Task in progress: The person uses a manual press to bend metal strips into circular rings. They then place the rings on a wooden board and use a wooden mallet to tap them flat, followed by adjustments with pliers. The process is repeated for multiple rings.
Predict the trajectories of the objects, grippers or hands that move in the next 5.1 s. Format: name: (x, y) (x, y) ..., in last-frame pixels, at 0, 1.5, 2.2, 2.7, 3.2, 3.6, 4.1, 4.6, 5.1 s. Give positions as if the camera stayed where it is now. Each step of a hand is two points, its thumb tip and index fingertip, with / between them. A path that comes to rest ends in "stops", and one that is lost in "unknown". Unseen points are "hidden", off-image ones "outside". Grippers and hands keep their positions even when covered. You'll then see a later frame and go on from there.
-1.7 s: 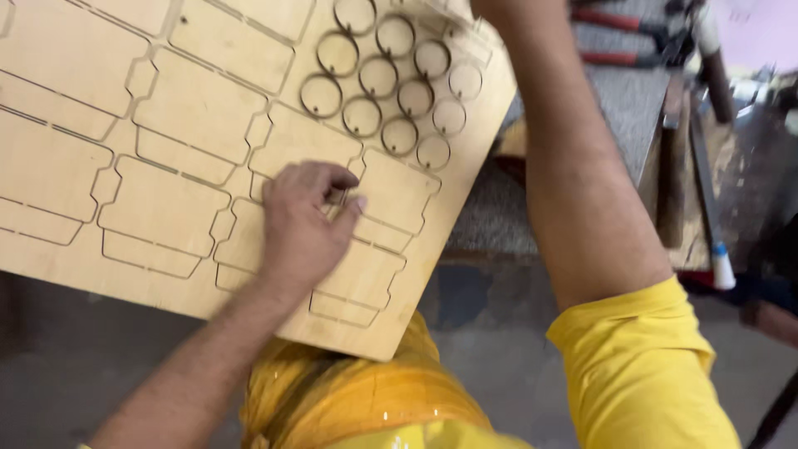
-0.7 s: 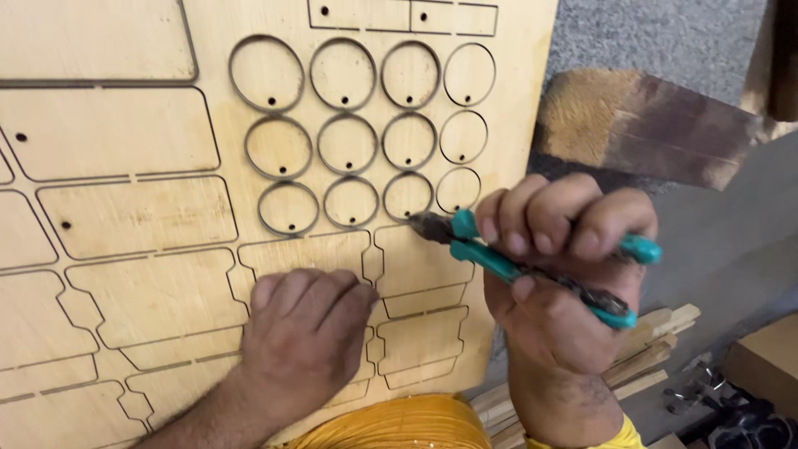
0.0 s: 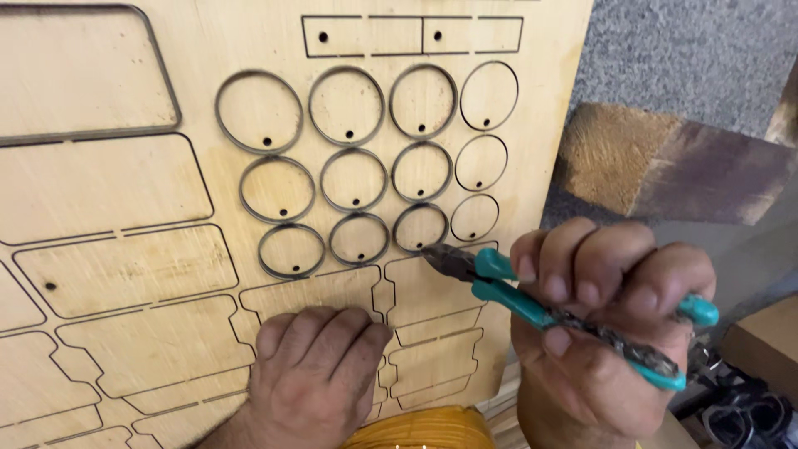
teal-handled pliers: (536, 297) (544, 299) (371, 336) (357, 381) (368, 383) (368, 386) (369, 377) (391, 386) (352, 401)
wooden block mallet: (680, 168) (680, 168) (680, 168) (701, 222) outside outside outside (754, 179) (778, 175)
left hand: (371, 347)/(384, 320) (373, 348)/(391, 320) (373, 385)/(371, 327) outside/(357, 402) outside/(364, 415) outside/(363, 415) outside/(364, 409) (468, 433)/(420, 425) (537, 378)/(558, 360)
right hand: (564, 337)/(641, 302) (560, 330)/(631, 317) outside/(488, 423) (652, 245)/outside outside outside (646, 438)/outside (693, 185)/outside (705, 181)/outside

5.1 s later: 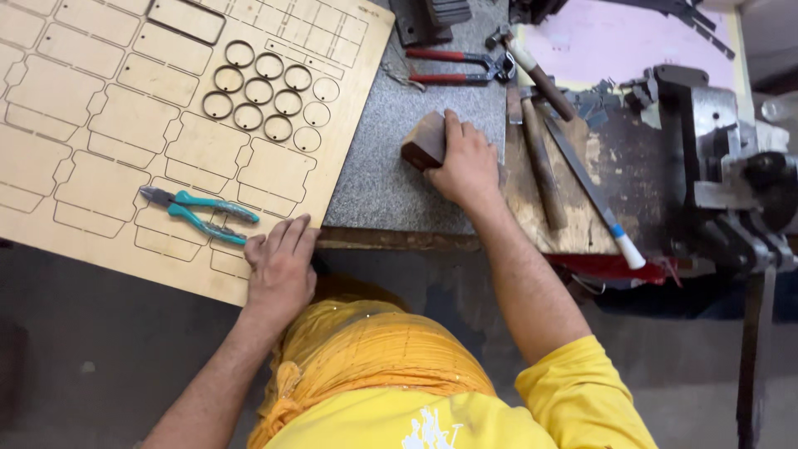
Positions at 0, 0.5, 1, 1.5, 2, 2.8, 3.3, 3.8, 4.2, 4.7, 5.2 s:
wooden block mallet: (428, 142) (458, 144) stops
dark metal strip ring: hidden outside outside (291, 83) (283, 105) (306, 45) (308, 40) (327, 15) (453, 92) (612, 251) (610, 286)
left hand: (306, 266)/(315, 227) (331, 139)/(320, 112) outside (322, 140)/(300, 113) (313, 169)/(289, 114) (318, 107)/(311, 47) (317, 108)/(313, 49) (328, 88)/(325, 47) (433, 130)/(444, 128) (573, 256)/(567, 240) (582, 287)/(573, 275)
right hand: (429, 174)/(454, 109) (442, 154)/(464, 89) (443, 156)/(461, 89) (412, 122)/(418, 79) (326, 159)/(306, 109) (340, 102)/(326, 66) (343, 102)/(326, 68) (353, 67)/(359, 70) (464, 134)/(461, 133) (635, 233)/(645, 221) (634, 236)/(643, 224)

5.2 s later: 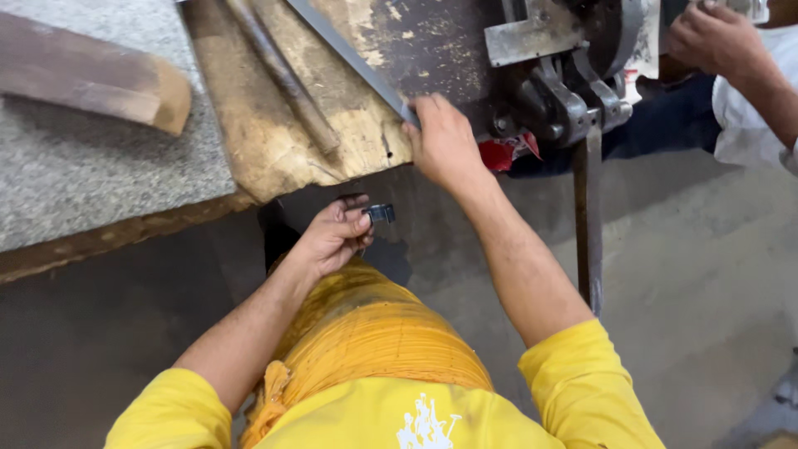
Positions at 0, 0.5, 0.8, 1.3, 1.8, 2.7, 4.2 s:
dark metal strip ring: (379, 215) (425, 176) (428, 171) (435, 168) (433, 168) (437, 174) (424, 176)
flat metal file with white and blue handle: (362, 69) (469, 199) (457, 221) (446, 247) (447, 236) (439, 212) (439, 202)
left hand: (368, 216)/(369, 197) (409, 176)/(414, 175) (410, 171)/(417, 166) (419, 169)/(427, 165) (416, 170)/(425, 167) (418, 175)/(426, 162) (416, 180)/(436, 164)
right hand: (407, 132)/(414, 111) (456, 262)/(473, 244) (454, 282)/(470, 254) (453, 304)/(461, 277) (452, 284)/(458, 259) (450, 264)/(453, 240) (449, 259)/(453, 235)

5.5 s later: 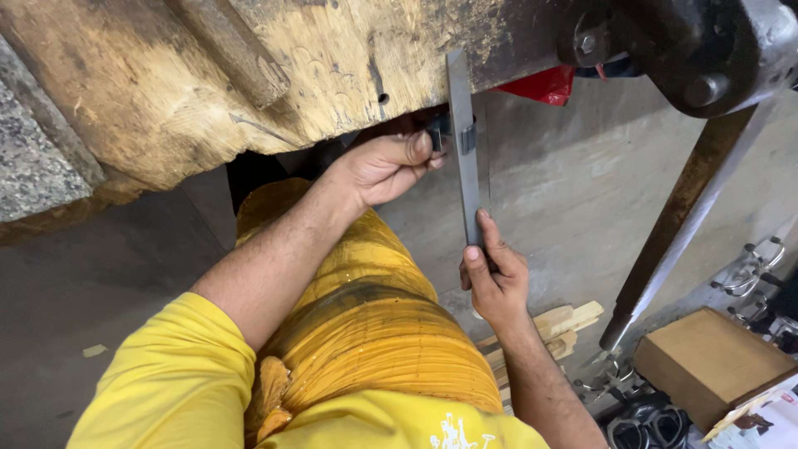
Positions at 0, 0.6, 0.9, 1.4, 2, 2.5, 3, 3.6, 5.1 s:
dark metal strip ring: (454, 133) (462, 121) (464, 120) (465, 122) (460, 121) (458, 124) (459, 124) (465, 125) (469, 127)
flat metal file with white and blue handle: (468, 165) (463, 160) (467, 161) (463, 185) (460, 179) (455, 105) (472, 166) (463, 170) (459, 184)
left hand: (424, 137)/(448, 124) (430, 123)/(448, 118) (431, 120)/(450, 115) (433, 124)/(447, 104) (431, 131)/(435, 108) (432, 123)/(441, 101) (433, 127)/(442, 112) (431, 125)/(452, 105) (434, 125)/(458, 104)
right hand: (470, 250)/(479, 211) (464, 247)/(473, 210) (466, 251)/(476, 212) (466, 261)/(473, 228) (465, 265)/(469, 230) (462, 208)/(470, 167) (473, 248)/(479, 212) (462, 250)/(469, 214) (460, 256)/(471, 222)

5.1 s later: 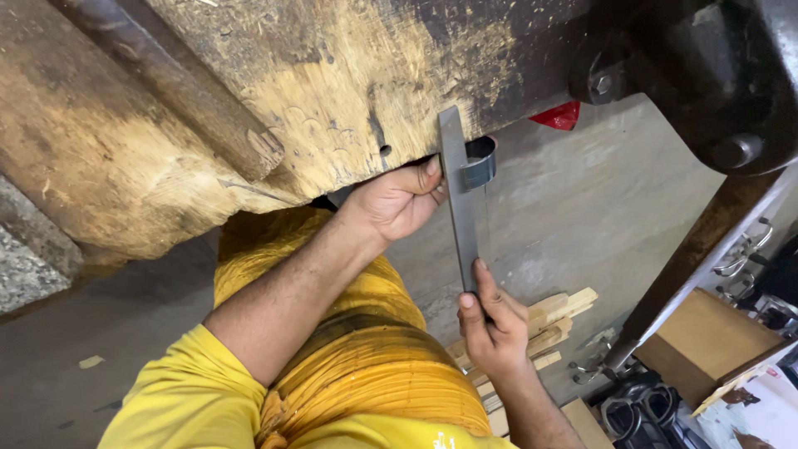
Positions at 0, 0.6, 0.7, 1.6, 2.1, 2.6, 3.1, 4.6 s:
dark metal strip ring: (473, 163) (464, 154) (467, 153) (463, 146) (467, 153) (471, 156) (460, 145) (463, 152)
flat metal file with white and blue handle: (463, 218) (455, 217) (458, 219) (464, 235) (450, 158) (451, 151) (449, 110) (456, 214)
left hand: (436, 163)/(460, 137) (430, 161)/(442, 137) (431, 162)/(443, 139) (432, 156)/(442, 136) (431, 159)/(438, 133) (434, 158)/(441, 134) (433, 156)/(442, 137) (434, 157)/(437, 130)
right hand: (466, 294)/(476, 260) (467, 298)/(472, 260) (471, 299)/(480, 265) (475, 313)/(483, 280) (463, 267)/(473, 229) (464, 262)/(475, 226) (462, 235)/(472, 194) (462, 279)/(471, 238)

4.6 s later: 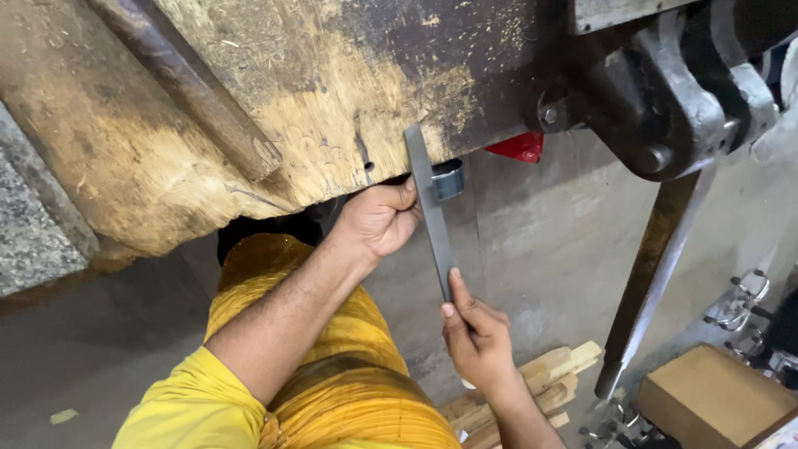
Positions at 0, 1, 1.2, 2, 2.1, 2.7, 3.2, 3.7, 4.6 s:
flat metal file with white and blue handle: (435, 231) (430, 183) (436, 190) (431, 176) (440, 227) (435, 218) (427, 187) (431, 158) (425, 146)
right hand: (443, 292)/(449, 253) (443, 271)/(452, 234) (442, 271)/(450, 232) (443, 273)/(449, 236) (444, 288)/(450, 250) (447, 291)/(454, 257) (445, 286)/(451, 250) (444, 269)/(453, 231) (434, 255)/(445, 217)

